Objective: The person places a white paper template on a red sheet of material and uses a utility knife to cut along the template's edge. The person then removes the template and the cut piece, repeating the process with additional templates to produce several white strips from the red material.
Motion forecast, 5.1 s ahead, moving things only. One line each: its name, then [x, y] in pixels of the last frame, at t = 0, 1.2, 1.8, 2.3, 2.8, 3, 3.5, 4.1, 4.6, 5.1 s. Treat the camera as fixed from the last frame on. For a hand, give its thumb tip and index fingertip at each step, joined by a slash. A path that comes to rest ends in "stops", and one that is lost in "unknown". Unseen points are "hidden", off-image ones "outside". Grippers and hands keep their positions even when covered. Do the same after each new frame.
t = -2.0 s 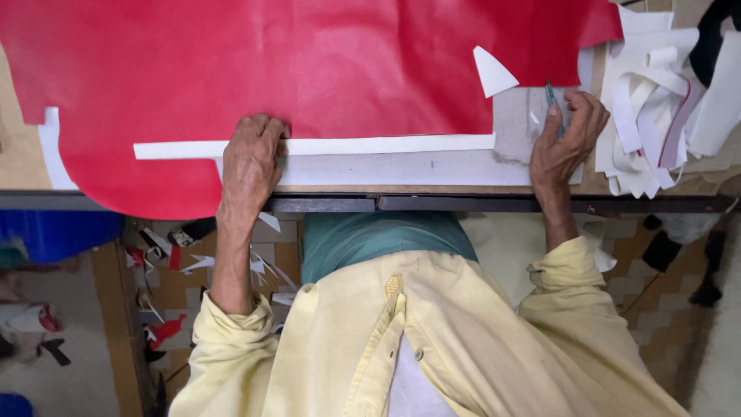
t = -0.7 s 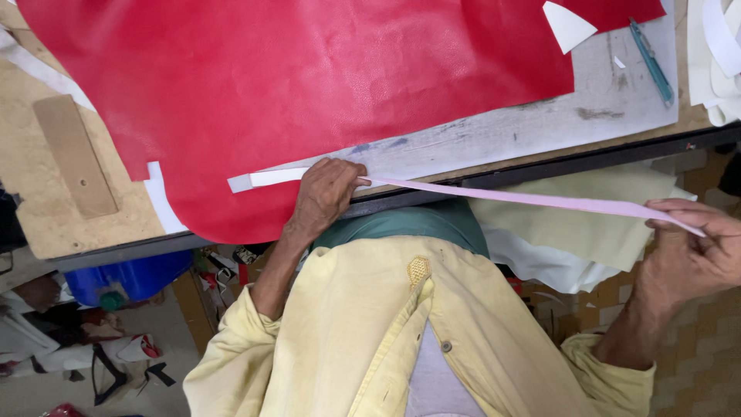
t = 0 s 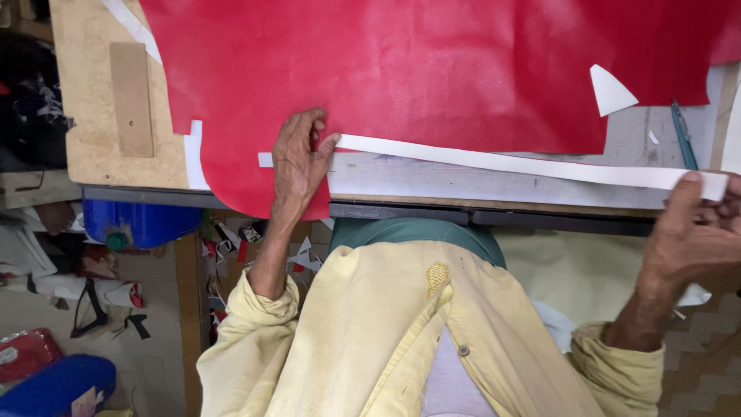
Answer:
long white and pink strip: [521, 164] [417, 161] [440, 168] [595, 207] [604, 100] [586, 101] [582, 81] stops
short pink strip: outside outside outside outside outside outside outside outside [438, 171] [446, 117]
left hand: [336, 134]/[325, 120] [342, 145]/[343, 138] [400, 170]/[383, 125] [531, 206]/[536, 184] [521, 59]/[528, 42] [536, 58]/[556, 12] [522, 86]/[541, 59] [704, 118]/[729, 39] [382, 165]/[378, 170] [381, 101]/[368, 81]
right hand: [691, 185]/[696, 186] [478, 201]/[485, 186] [478, 199]/[488, 198] [646, 230]/[650, 226] [633, 146]/[641, 137] outside outside outside [509, 180]/[508, 194] [507, 138]/[524, 131]

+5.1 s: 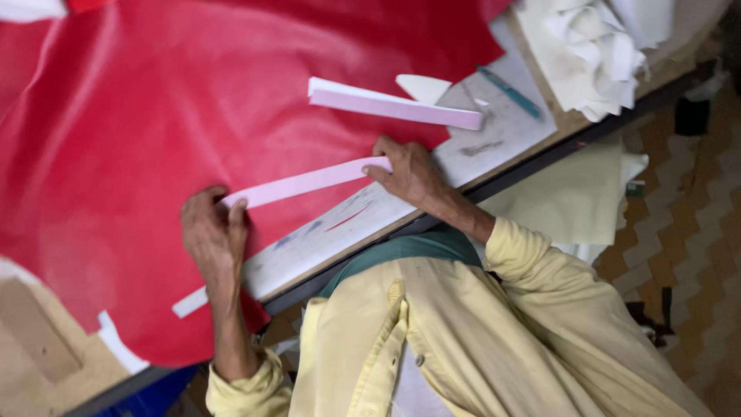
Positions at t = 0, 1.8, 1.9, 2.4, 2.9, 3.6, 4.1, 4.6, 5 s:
curved white strip: hidden outside [625, 4] [219, 198] [116, 206] [149, 264] stops
curved white strip: hidden [561, 79] [518, 104] [218, 268] [160, 150] [160, 150] [154, 150] [150, 196] [250, 268]
left hand: [245, 201]/[224, 192] [518, 80]/outside [520, 79]/outside [211, 195]/[196, 172] [118, 207]/[105, 187] [131, 242]/[119, 235] [204, 168]/[180, 134] [25, 230]/[38, 235] [164, 273]/[149, 269]
right hand: [368, 168]/[379, 153] [558, 1]/outside [526, 20]/outside [303, 155]/[295, 131] [236, 116]/[240, 111] [273, 182]/[283, 172] [224, 160]/[230, 148] [227, 249]/[208, 233] [317, 240]/[321, 234]

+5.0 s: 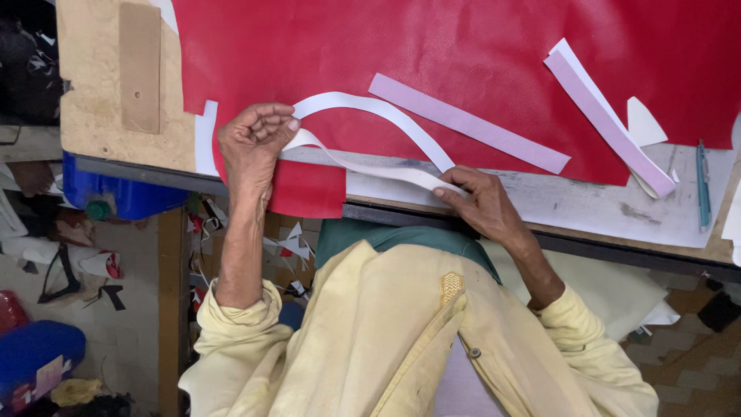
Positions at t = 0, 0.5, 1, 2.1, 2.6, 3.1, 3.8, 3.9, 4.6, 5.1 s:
short pink strip: [469, 124] [469, 124] [469, 124] [469, 124] [469, 124] [469, 124] [469, 124] [469, 124] [469, 124] [464, 148]
curved white strip: [373, 105] [355, 101] [379, 108] [403, 28] [379, 14] stops
curved white strip: [365, 168] [359, 107] [383, 116] [395, 29] [379, 17] stops
straight white strip: hidden hidden hidden hidden hidden outside [454, 195] [448, 178] [461, 132] [448, 162]
left hand: [296, 116]/[287, 102] [271, 122]/[278, 112] [352, 110]/[340, 95] [334, 10]/outside [402, 54]/[375, 21] [581, 185]/[572, 169] [397, 147]/[417, 155] [389, 131]/[412, 139] [399, 115]/[404, 87] [386, 119]/[405, 104]
right hand: [436, 188]/[438, 186] [415, 145]/[421, 147] [451, 195]/[472, 166] [495, 79]/[530, 40] unknown

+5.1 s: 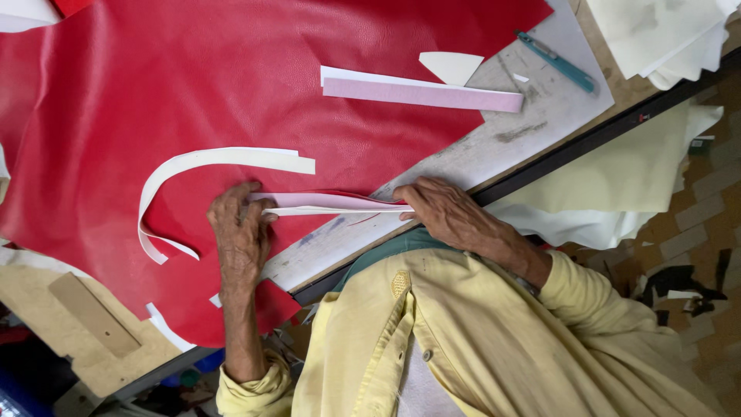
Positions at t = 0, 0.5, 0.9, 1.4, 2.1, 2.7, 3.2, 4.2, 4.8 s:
long white and pink strip: [421, 91] [421, 91] [421, 91] [421, 91] [417, 110] outside outside hidden [691, 28]
short pink strip: [330, 199] [251, 195] [408, 189] [429, 92] [419, 107] outside outside hidden hidden
curved white strip: [195, 159] [195, 159] [195, 159] [195, 159] [195, 159] [195, 159] [195, 159] [172, 157] [190, 198]
curved white strip: [195, 161] [195, 161] [195, 161] [195, 161] [195, 161] [195, 161] [195, 161] [174, 159] [190, 200]
straight white strip: [336, 210] [329, 197] [407, 184] [435, 87] [443, 102] outside outside hidden [709, 19]
left hand: [268, 215]/[267, 198] [337, 218]/[317, 174] [369, 220]/[371, 193] [354, 73]/[354, 58] [364, 86]/[374, 66] outside outside [140, 215]/[85, 208] [140, 195]/[127, 194]
right hand: [404, 217]/[402, 196] [410, 207]/[412, 203] [478, 167]/[477, 161] [484, 97]/[507, 89] [480, 144]/[478, 138] [690, 54]/[691, 60] [670, 56]/[694, 51] [248, 163]/[232, 117] [274, 191]/[280, 186]

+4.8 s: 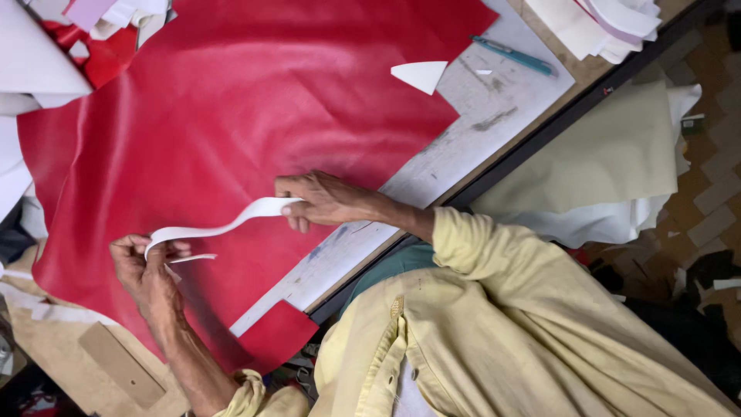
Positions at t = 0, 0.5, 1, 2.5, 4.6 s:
curved white strip: [208, 232] [488, 96] outside hidden hidden
curved white strip: [208, 233] [488, 97] outside hidden hidden
large red leather sheet: [237, 139] [237, 139] [237, 139] [286, 157] [250, 90]
bunch of white and pink cut pieces: [116, 14] [116, 14] [116, 14] hidden outside
left hand: [164, 233]/[154, 233] [436, 69]/[434, 63] outside [204, 328]/[169, 344] outside
right hand: [281, 208]/[286, 204] [546, 130]/[530, 122] outside [435, 112]/[438, 66] [317, 24]/outside

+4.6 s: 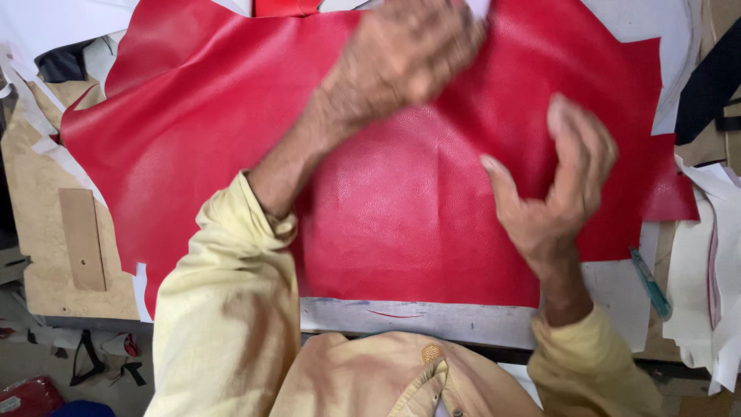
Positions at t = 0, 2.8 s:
bunch of white and pink cut pieces: [475, 9] [424, 15]
left hand: [462, 82]/[481, 65] [384, 2]/outside
right hand: [493, 164]/[543, 131] [440, 137]/[471, 139]

